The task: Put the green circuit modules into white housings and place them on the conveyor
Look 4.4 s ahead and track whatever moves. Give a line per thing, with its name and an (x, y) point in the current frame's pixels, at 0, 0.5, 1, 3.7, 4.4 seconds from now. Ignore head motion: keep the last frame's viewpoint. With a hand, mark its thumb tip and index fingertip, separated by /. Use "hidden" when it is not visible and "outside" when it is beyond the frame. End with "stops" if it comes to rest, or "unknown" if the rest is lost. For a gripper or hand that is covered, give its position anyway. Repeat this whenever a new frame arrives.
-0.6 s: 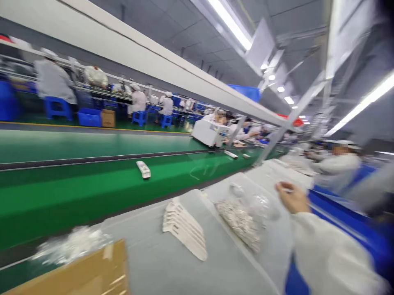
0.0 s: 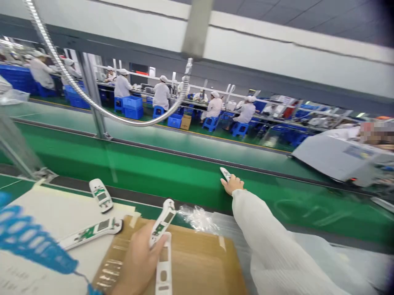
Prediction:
white housing with green circuit board: (163, 222) (156, 219) (106, 244) hidden (154, 229)
white housing with green circuit board: (227, 175) (207, 175) (182, 211) hidden (176, 227)
left hand: (163, 232)/(161, 240) (153, 236)/(152, 232) (119, 259)/(110, 271) unknown
right hand: (222, 178)/(227, 176) (210, 175)/(211, 186) (192, 228)/(193, 215) (205, 231)/(203, 233) (182, 239)/(174, 220)

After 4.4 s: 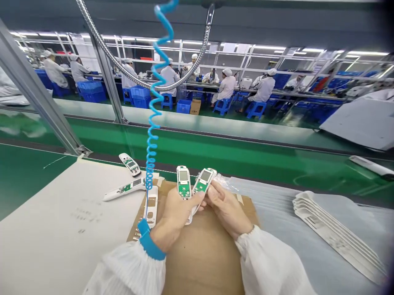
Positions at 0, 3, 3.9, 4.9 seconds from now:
white housing with green circuit board: (183, 184) (202, 191) (191, 190) (179, 199)
white housing with green circuit board: (201, 186) (236, 203) (219, 199) (226, 194)
left hand: (207, 191)/(201, 189) (221, 203)/(209, 189) (202, 184)/(205, 180) (214, 199)/(209, 190)
right hand: (210, 186)/(199, 178) (233, 200)/(219, 183) (230, 193)/(220, 179) (226, 198)/(218, 186)

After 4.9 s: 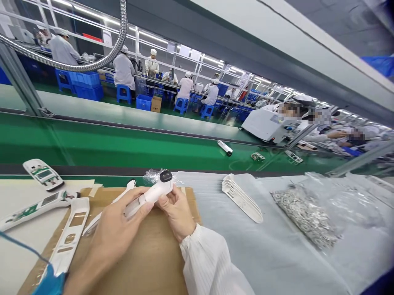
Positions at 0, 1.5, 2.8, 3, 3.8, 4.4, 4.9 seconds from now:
white housing with green circuit board: (110, 209) (136, 177) hidden hidden outside (118, 191) (105, 206)
white housing with green circuit board: (149, 195) hidden (44, 142) stops
white housing with green circuit board: (43, 174) (43, 174) (43, 174) (55, 178) (45, 191) stops
white housing with circuit board and black tip: (225, 147) (225, 147) (225, 147) (225, 147) (225, 147) (173, 144) (166, 146)
left hand: (150, 199)/(150, 190) (139, 178)/(134, 173) outside (34, 188)/(61, 173) (3, 193)/(7, 202) (98, 216)/(116, 197) (124, 191)/(127, 175)
right hand: (160, 196)/(158, 184) (164, 186)/(156, 182) (154, 192)/(156, 187) (154, 193)/(156, 187) (155, 193)/(158, 188) (185, 155)/(177, 151) (175, 139)/(175, 136)

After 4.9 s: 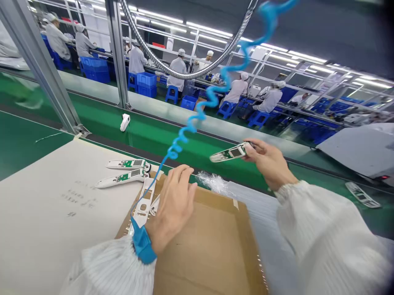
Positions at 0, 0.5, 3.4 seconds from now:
white housing with circuit board and black tip: (231, 152) (216, 218) hidden
left hand: (191, 184)/(192, 171) (208, 208)/(211, 207) unknown
right hand: (242, 147)/(239, 143) (231, 200)/(228, 195) (301, 247)/(292, 244)

